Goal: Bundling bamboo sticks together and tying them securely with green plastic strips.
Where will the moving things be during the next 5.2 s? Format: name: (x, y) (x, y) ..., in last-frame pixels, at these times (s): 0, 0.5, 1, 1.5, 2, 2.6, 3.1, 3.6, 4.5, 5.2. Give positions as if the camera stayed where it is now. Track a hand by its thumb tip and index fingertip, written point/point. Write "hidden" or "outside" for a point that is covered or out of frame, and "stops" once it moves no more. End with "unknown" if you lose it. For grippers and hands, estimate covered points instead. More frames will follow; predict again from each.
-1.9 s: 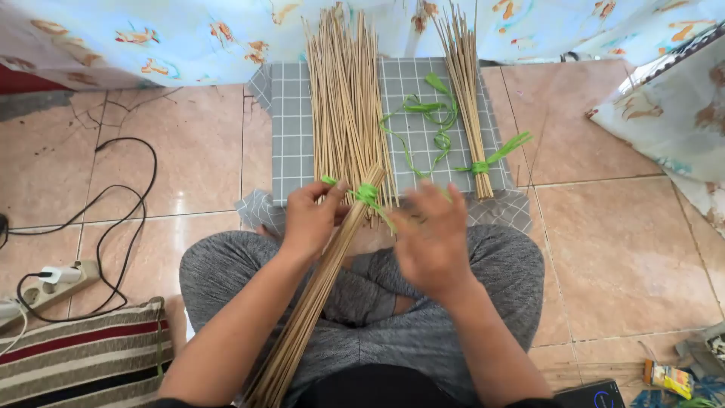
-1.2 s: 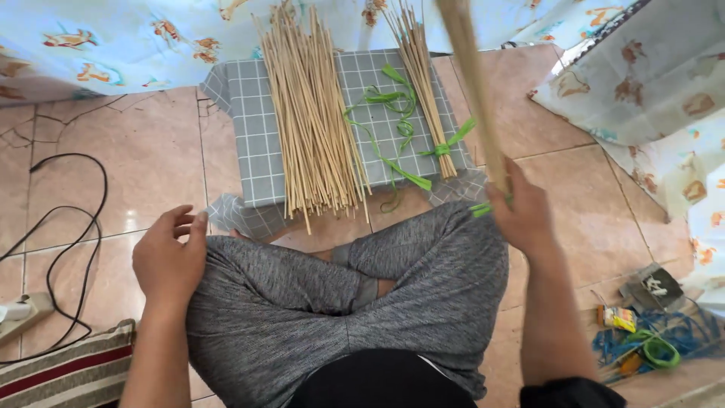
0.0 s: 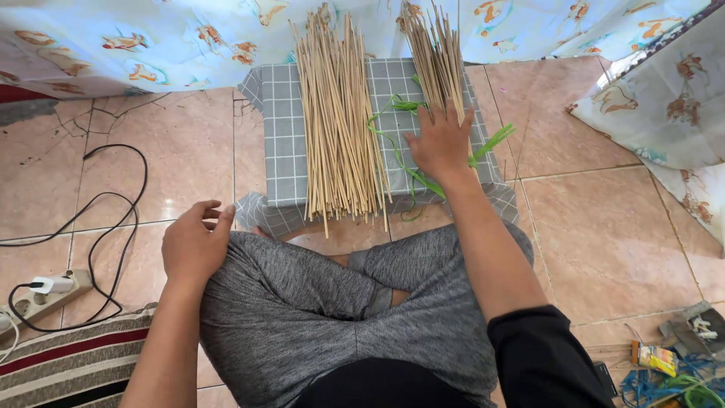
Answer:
green plastic strip: (391, 142) (391, 142) (402, 122) (393, 127) stops
green plastic strip: hidden hidden (427, 78) (405, 89) (418, 97) stops
left hand: (229, 211)/(216, 208) (228, 210)/(215, 208) (229, 209)/(214, 207) (234, 206)/(218, 199) (311, 147)/(294, 147) (330, 139)/(311, 137) (338, 139)/(316, 132) (329, 132)/(315, 129) (336, 125)/(323, 124) (343, 130)/(331, 128)
right hand: (408, 134)/(423, 109) (422, 117)/(421, 115) (443, 76)/(436, 63) (418, 138)/(411, 112) (416, 170)/(409, 166) (420, 160)/(402, 144) (417, 157)/(403, 142) (411, 149)/(402, 137) (401, 155)/(397, 145) (398, 156)/(396, 147)

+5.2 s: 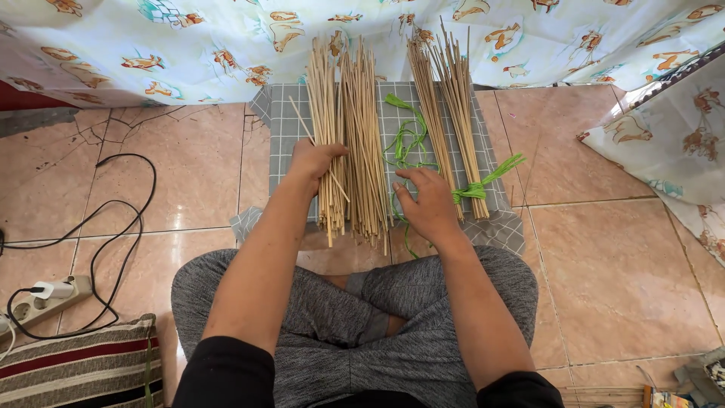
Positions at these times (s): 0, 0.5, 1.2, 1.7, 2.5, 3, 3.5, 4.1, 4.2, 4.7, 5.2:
gathered bunch of bamboo sticks: (327, 138) (312, 132) (308, 134) (301, 123) (283, 106) (384, 97) (336, 97) (331, 84) (333, 87) (338, 95) (357, 93)
pile of loose bamboo sticks: (364, 142) (364, 142) (364, 142) (364, 142) (364, 142) (364, 142) (364, 142) (360, 137) (361, 136) (349, 145) (341, 134)
left hand: (345, 151)/(333, 149) (330, 157)/(324, 155) (328, 154)/(314, 155) (325, 148)/(318, 160) (314, 131)/(301, 125) (379, 158)/(358, 104) (348, 145)/(339, 128) (339, 170)/(336, 156) (338, 170)/(337, 158) (339, 176)/(338, 168) (373, 155)/(370, 141)
right hand: (397, 181)/(395, 172) (395, 185)/(395, 174) (394, 186)/(393, 175) (394, 187)/(392, 174) (380, 175)/(384, 157) (343, 111)/(360, 76) (385, 123)/(398, 114) (340, 182)/(355, 145) (339, 186)/(353, 146) (337, 176)/(352, 141) (402, 150)/(405, 134)

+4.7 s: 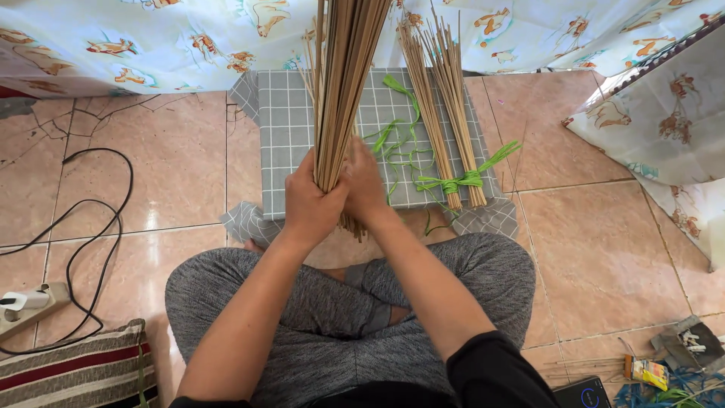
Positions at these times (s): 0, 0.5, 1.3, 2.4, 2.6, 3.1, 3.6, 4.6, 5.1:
gathered bunch of bamboo sticks: (341, 85) (363, 83) (423, 81) (442, 88) (443, 86) (446, 63) (431, 58) (484, 83) (288, 118)
pile of loose bamboo sticks: (347, 136) (345, 121) stops
left hand: (343, 170)/(342, 161) (380, 147)/(377, 132) (407, 155)/(400, 136) (416, 148)/(400, 112) (413, 147)/(409, 133) (415, 142)/(410, 141) (412, 147)/(403, 152) (420, 168)/(417, 155) (322, 134)/(320, 163)
right hand: (334, 168)/(348, 132) (399, 140)/(402, 124) (382, 122)/(402, 73) (400, 109)/(430, 61) (386, 112)/(418, 76) (392, 98)/(410, 65) (384, 100)/(394, 79) (419, 97)/(441, 67) (411, 214)/(416, 184)

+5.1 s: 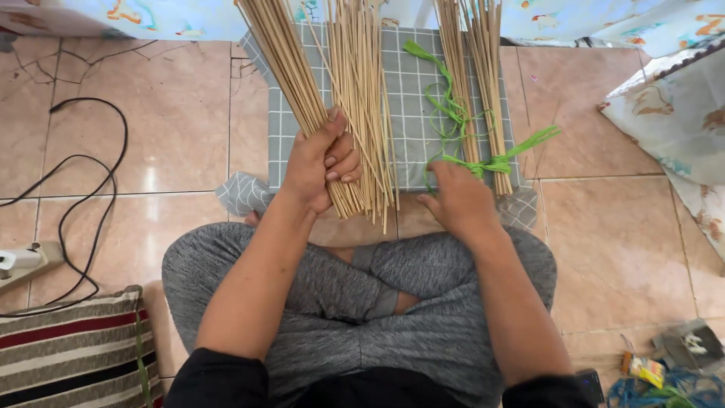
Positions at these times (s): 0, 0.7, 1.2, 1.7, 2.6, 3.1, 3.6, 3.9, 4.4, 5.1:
gathered bunch of bamboo sticks: (297, 85) (427, 99) (391, 89) (351, 63) (295, 72) (289, 57) (242, 89) (178, 177) (173, 195) (256, 226)
green plastic strip: (437, 153) (429, 187) (412, 155) (389, 148) (426, 145) (431, 143) (423, 144) (405, 172) (414, 135) (383, 175)
left hand: (336, 107)/(331, 140) (423, 190)/(418, 203) (399, 173)/(392, 186) (370, 137)/(369, 157) (380, 134)/(393, 141) (391, 144)/(389, 164) (340, 152)/(231, 77) (363, 240)/(333, 199) (333, 198)/(308, 195) (389, 214)/(387, 162)
right hand: (421, 198)/(430, 166) (474, 137)/(478, 130) (472, 161)/(454, 121) (423, 170)/(408, 167) (365, 205)/(361, 187) (360, 194)/(364, 187) (367, 187)/(383, 174) (372, 198)/(378, 186) (421, 164)/(410, 140) (383, 174)/(386, 158)

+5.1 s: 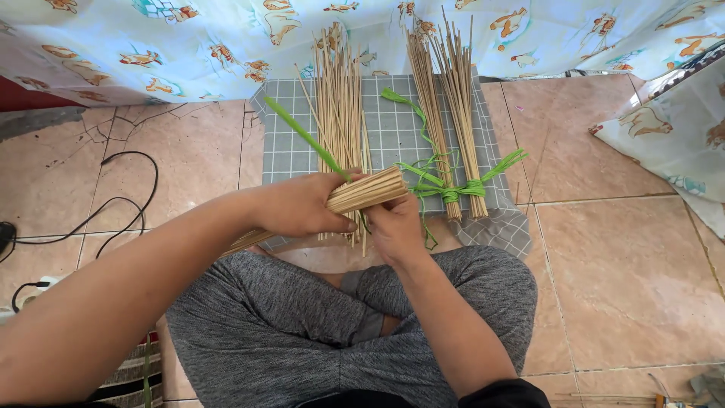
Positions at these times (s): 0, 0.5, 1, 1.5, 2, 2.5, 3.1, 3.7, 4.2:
gathered bunch of bamboo sticks: (232, 240) (195, 208) (205, 233) (222, 250) (229, 251) (226, 260) (174, 237) (203, 238) (240, 255)
green plastic strip: (365, 198) (343, 189) (341, 194) (354, 220) (352, 229) (344, 221) (329, 192) (333, 180) (369, 242)
left hand: (349, 227)/(357, 184) (316, 186)/(298, 187) (325, 218)/(310, 218) (321, 245)/(318, 256) (328, 262)/(319, 278) (313, 257)/(315, 270) (301, 209)/(295, 216) (311, 197)/(308, 202) (343, 244)/(329, 247)
right hand: (354, 195)/(357, 180) (374, 219)/(367, 214) (340, 210)/(329, 208) (350, 219)/(342, 205) (349, 236)/(365, 251) (359, 248)/(357, 256) (341, 257)/(331, 253) (364, 257)/(362, 252) (378, 190)/(374, 204)

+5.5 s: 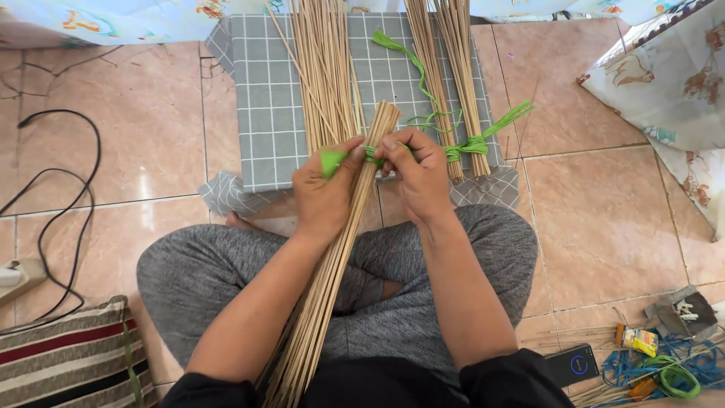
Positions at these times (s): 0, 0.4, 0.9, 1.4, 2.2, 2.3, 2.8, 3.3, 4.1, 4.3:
gathered bunch of bamboo sticks: (333, 255) (331, 244) (323, 246) (330, 248) (317, 233) (320, 233) (330, 250) (508, 92) (461, 63) (459, 66)
green plastic strip: (372, 154) (373, 135) (364, 143) (362, 146) (342, 138) (347, 141) (356, 153) (550, 217) hidden hidden
left hand: (362, 153)/(362, 141) (366, 143)/(366, 143) (370, 147)/(366, 129) (366, 159)/(364, 166) (321, 119)/(331, 130) (324, 119)/(334, 134) (337, 150)/(340, 155) (191, 194)/(186, 170) (244, 189)/(237, 176) (252, 191)/(244, 180)
right hand: (387, 139)/(386, 151) (375, 139)/(378, 129) (370, 150)/(366, 142) (385, 125)/(393, 94) (378, 152)/(391, 169) (381, 156)/(394, 172) (347, 186)/(344, 193) (527, 215)/(550, 174) (464, 139)/(476, 112) (462, 134)/(474, 112)

